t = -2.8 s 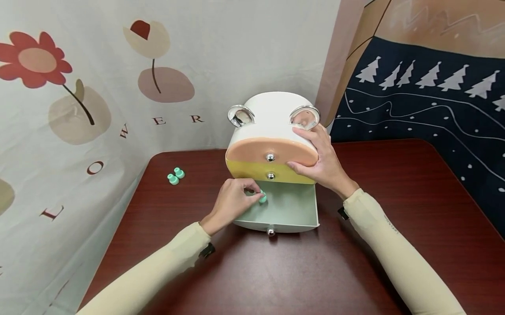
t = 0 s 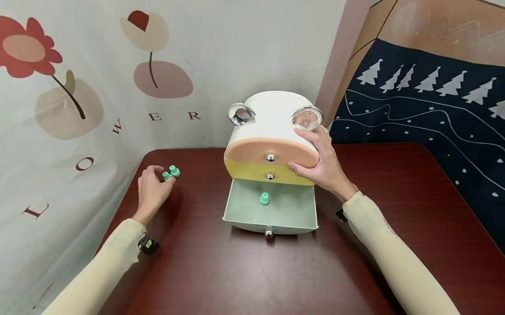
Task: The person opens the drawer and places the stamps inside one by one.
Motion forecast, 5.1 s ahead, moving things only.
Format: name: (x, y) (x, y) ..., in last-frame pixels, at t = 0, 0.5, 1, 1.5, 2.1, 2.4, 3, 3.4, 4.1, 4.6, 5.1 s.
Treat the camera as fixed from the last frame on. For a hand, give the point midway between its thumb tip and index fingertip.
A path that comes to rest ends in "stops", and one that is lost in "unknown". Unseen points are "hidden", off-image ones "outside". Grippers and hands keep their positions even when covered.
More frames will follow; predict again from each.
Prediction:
mint green stamp: (167, 177) (173, 178) (177, 182) (184, 184) (203, 187) (220, 189) (263, 198) (278, 201) stops
left hand: (159, 175) (161, 178) (165, 179) (173, 182) (190, 185) (206, 188) (255, 197) (270, 200) (275, 201) (275, 203) (259, 198)

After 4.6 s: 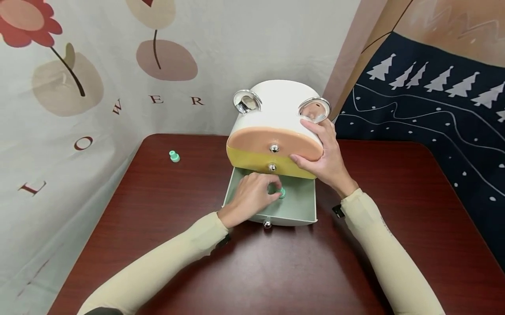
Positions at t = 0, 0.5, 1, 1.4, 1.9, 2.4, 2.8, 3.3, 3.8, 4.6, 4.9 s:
mint green stamp: (174, 157) (174, 157) (174, 157) (174, 157) (174, 157) (174, 157) (175, 157) (185, 168) (194, 170) (219, 178) (233, 182)
left hand: (275, 194) (260, 188) (223, 167) (188, 155) (169, 156) (168, 158) (168, 159) (175, 165) (183, 168) (209, 178) (222, 183)

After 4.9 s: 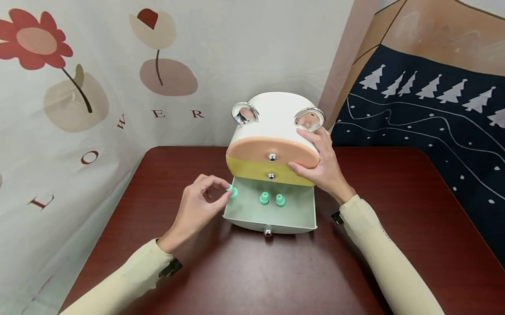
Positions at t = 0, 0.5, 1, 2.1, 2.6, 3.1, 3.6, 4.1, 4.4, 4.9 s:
mint green stamp: (233, 191) (257, 200) (269, 212) (287, 214) (287, 214) (287, 214) (287, 214) (287, 214) (287, 214) hidden
pale green drawer with silver knob: (271, 207) (271, 207) (271, 207) (271, 207) (271, 207) (271, 207) (270, 207) (271, 196) (272, 191) (273, 190)
left hand: (223, 192) (247, 201) (259, 209) (259, 212) (258, 235) (260, 236) (261, 232) (262, 212) (264, 203) (265, 195)

